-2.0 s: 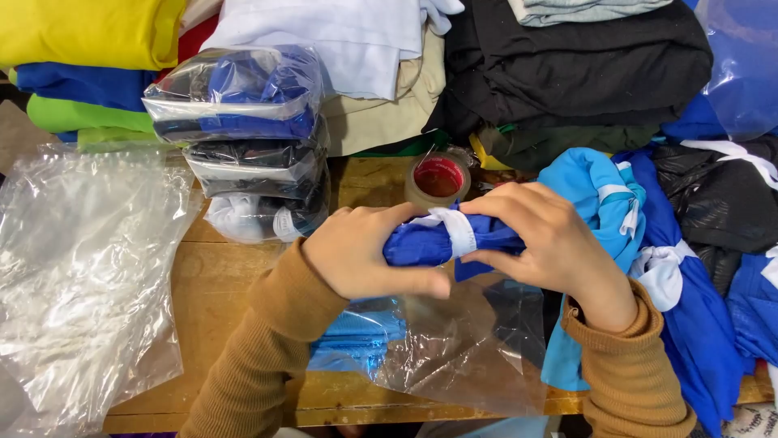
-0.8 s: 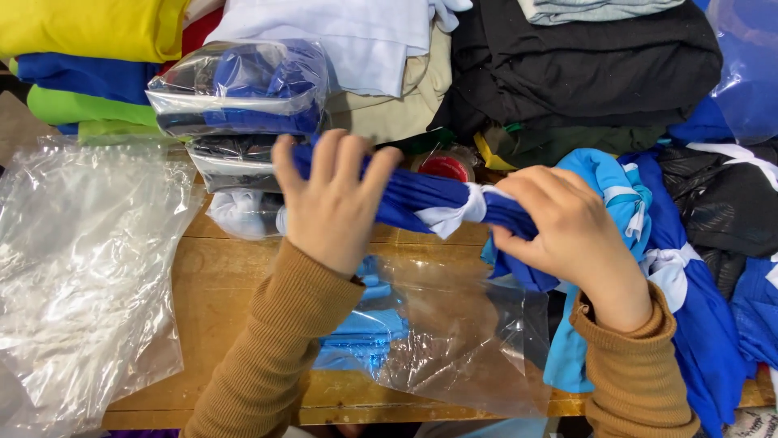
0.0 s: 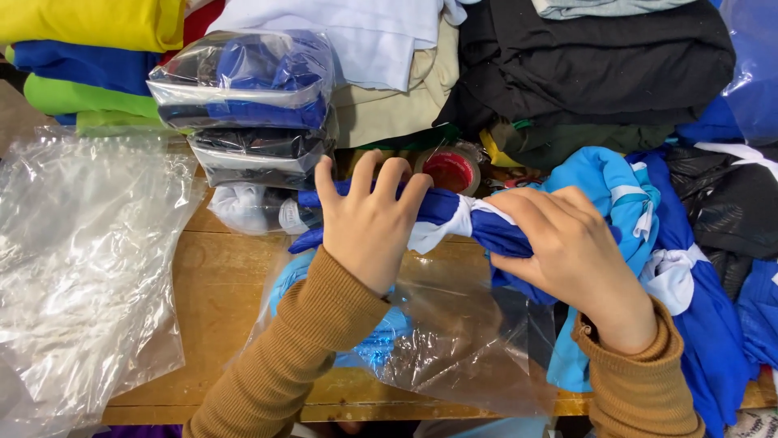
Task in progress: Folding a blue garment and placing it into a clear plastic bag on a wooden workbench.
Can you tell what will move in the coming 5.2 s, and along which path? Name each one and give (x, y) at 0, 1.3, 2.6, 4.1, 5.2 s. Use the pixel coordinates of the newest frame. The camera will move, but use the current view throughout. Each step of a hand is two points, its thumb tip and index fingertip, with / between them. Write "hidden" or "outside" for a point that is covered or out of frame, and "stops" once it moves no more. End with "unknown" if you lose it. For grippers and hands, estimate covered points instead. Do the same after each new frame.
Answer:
dark blue garment bundle with white tie: (444, 217) (496, 337) (517, 182) (459, 210) (440, 231)
left hand: (402, 187)/(417, 185) (430, 357)/(487, 319) (499, 290)/(434, 148) (481, 221)/(467, 241) (479, 259)/(407, 255)
right hand: (490, 254)/(489, 206) (558, 323)/(536, 323) (512, 228)/(548, 141) (443, 258)/(446, 208) (501, 204)/(490, 179)

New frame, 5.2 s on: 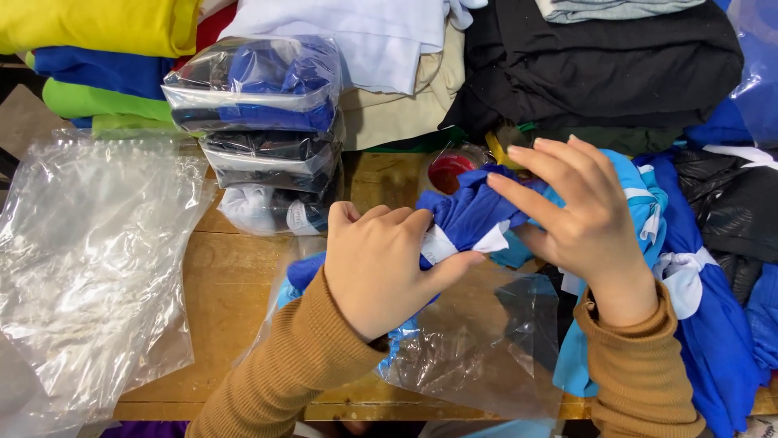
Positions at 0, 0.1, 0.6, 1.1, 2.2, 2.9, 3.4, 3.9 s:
dark blue garment bundle with white tie: (444, 231) (440, 234) (427, 245) (438, 240) (466, 227) (495, 193) (474, 239) (463, 237)
left hand: (482, 259)/(411, 255) (478, 260)/(403, 259) (466, 263)/(403, 262) (471, 246)/(410, 257) (500, 246)/(445, 151) (472, 261)/(431, 147) (484, 252)/(469, 190) (476, 264)/(460, 197)
right hand: (505, 205)/(494, 180) (533, 183)/(508, 181) (535, 215)/(504, 180) (512, 199)/(495, 196) (411, 316)/(474, 180) (474, 212)/(515, 147) (453, 246)/(489, 221) (442, 255)/(466, 232)

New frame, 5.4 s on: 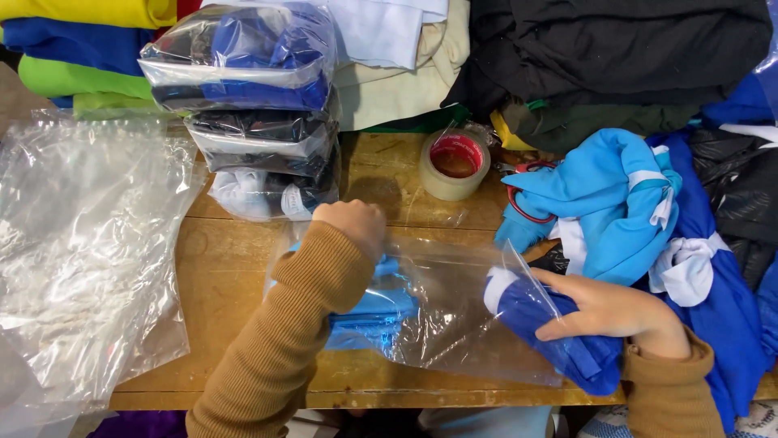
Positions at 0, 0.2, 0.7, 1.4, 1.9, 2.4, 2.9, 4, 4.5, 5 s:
dark blue garment bundle with white tie: (547, 326) (529, 331) (484, 318) (472, 314) (454, 320) (442, 328) (441, 321) (442, 281) (438, 307) (443, 292)
clear plastic bag: (416, 304) (419, 303) (432, 315) (470, 305) (472, 313) (452, 311) (449, 304) (475, 296) (474, 310) (474, 305)
folded light blue garment: (362, 302) (362, 302) (367, 312) (431, 319) (437, 336) (386, 277) (411, 269) (395, 278) (379, 291) (379, 305)
left hand: (364, 246)/(360, 249) (359, 231)/(349, 237) (361, 224)/(354, 233) (420, 239)/(412, 231) (410, 236)/(410, 248) (373, 267)/(346, 187) (354, 272)/(348, 211) (355, 273)/(359, 248) (336, 275)/(358, 255) (345, 294)/(366, 261)
right hand: (539, 331)/(511, 278) (514, 329)/(497, 268) (483, 343)/(477, 275) (495, 323)/(460, 301) (462, 342)/(437, 270) (440, 357)/(413, 283) (449, 342)/(416, 274) (441, 310)/(432, 229) (440, 332)/(432, 285) (429, 317)/(423, 237)

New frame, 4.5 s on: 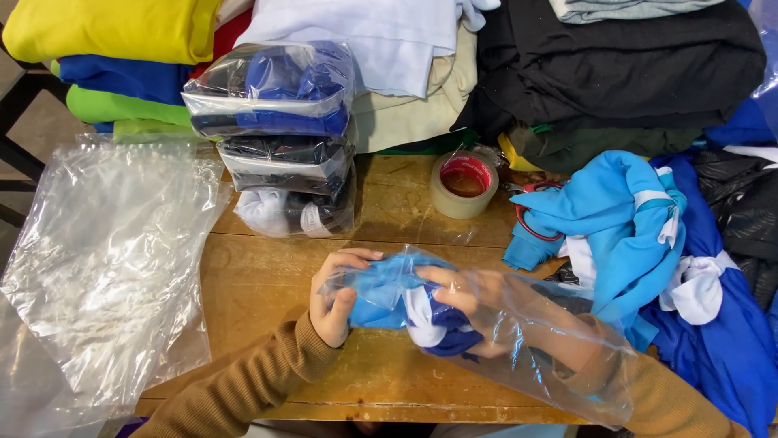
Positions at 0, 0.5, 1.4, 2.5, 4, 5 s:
dark blue garment bundle with white tie: (442, 321) (448, 307) (435, 295) (462, 289) (467, 296) (442, 293)
clear plastic bag: (477, 324) (477, 319) (489, 314) (460, 302) (476, 337) (464, 341)
folded light blue garment: (382, 292) (380, 302) (381, 284) (386, 282) (424, 350) (412, 346)
left hand: (346, 288)/(366, 271) (354, 307)/(374, 276) (418, 308)/(409, 238) (377, 278)/(348, 215) (406, 295)/(404, 269) (374, 271)/(330, 222)
right hand: (445, 346)/(437, 299) (435, 331)/(428, 254) (427, 318)/(437, 262) (447, 315)/(472, 248) (472, 320)/(476, 303) (458, 320)/(442, 281)

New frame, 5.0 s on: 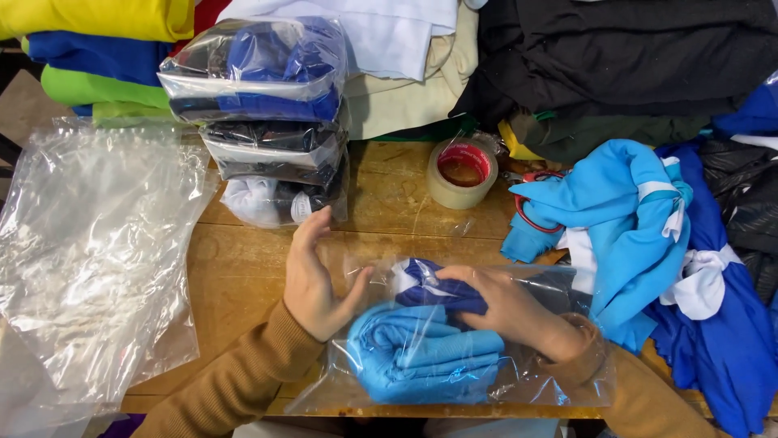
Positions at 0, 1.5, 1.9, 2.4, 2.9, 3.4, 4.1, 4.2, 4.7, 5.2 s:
dark blue garment bundle with white tie: (440, 287) (430, 272) (431, 270) (431, 269) (433, 277) (433, 275) (430, 272) stops
clear plastic bag: (462, 336) (451, 329) (449, 329) (448, 328) (453, 335) (449, 336) stops
folded light blue garment: (423, 355) (423, 355) (423, 355) (423, 355) (404, 356) (408, 360) (406, 360) (406, 360) (406, 360) (410, 352)
left hand: (370, 266)/(324, 215) (422, 296)/(412, 261) (424, 292)/(414, 260) (422, 283)/(413, 260) (421, 289)/(419, 262) (422, 291)/(419, 259) (424, 294)/(420, 263) (423, 289)/(418, 261) stops
right hand: (457, 314)/(440, 275) (432, 304)/(446, 308) (424, 290)/(435, 294) (422, 315)/(420, 312) (424, 351)/(409, 335) (424, 324)/(408, 317) (446, 326)/(430, 330) (440, 335)/(435, 329) (445, 335)/(426, 328) (441, 335)/(419, 314)

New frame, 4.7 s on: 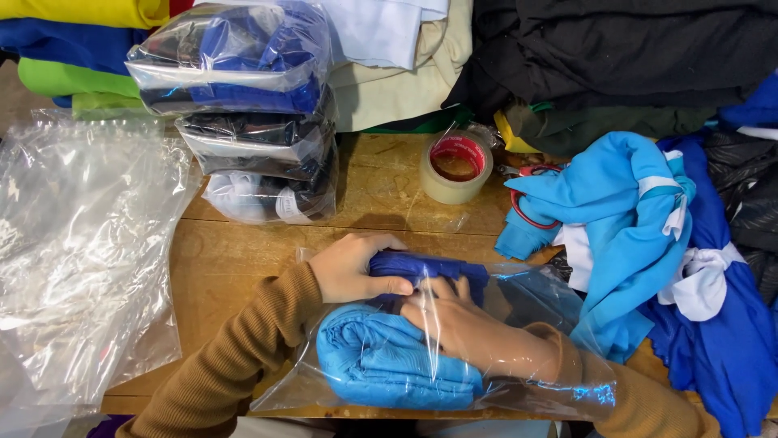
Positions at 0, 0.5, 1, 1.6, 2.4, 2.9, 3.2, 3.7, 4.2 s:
clear plastic bag: (440, 335) (439, 329) (439, 331) (436, 324) (435, 321) (441, 326) (440, 326) (441, 319) (439, 319)
folded light blue garment: (396, 359) (401, 352) (392, 359) (402, 347) (409, 344) (407, 343) (407, 343) (403, 342) (399, 338)
left hand: (411, 289)/(409, 258) (412, 286)/(406, 253) (409, 300)/(408, 254) (407, 282)/(402, 248) (437, 425)/(484, 346) (445, 370)/(472, 345) (452, 368)/(473, 341) (458, 367)/(472, 342) (450, 363)/(466, 332)
right hand: (438, 333)/(419, 326) (433, 334)/(411, 312) (420, 322)/(398, 311) (416, 308)/(415, 307) (421, 304)/(432, 312) (474, 414)/(414, 293) (465, 376)/(419, 302) (437, 385)/(409, 325) (434, 363)/(412, 307)

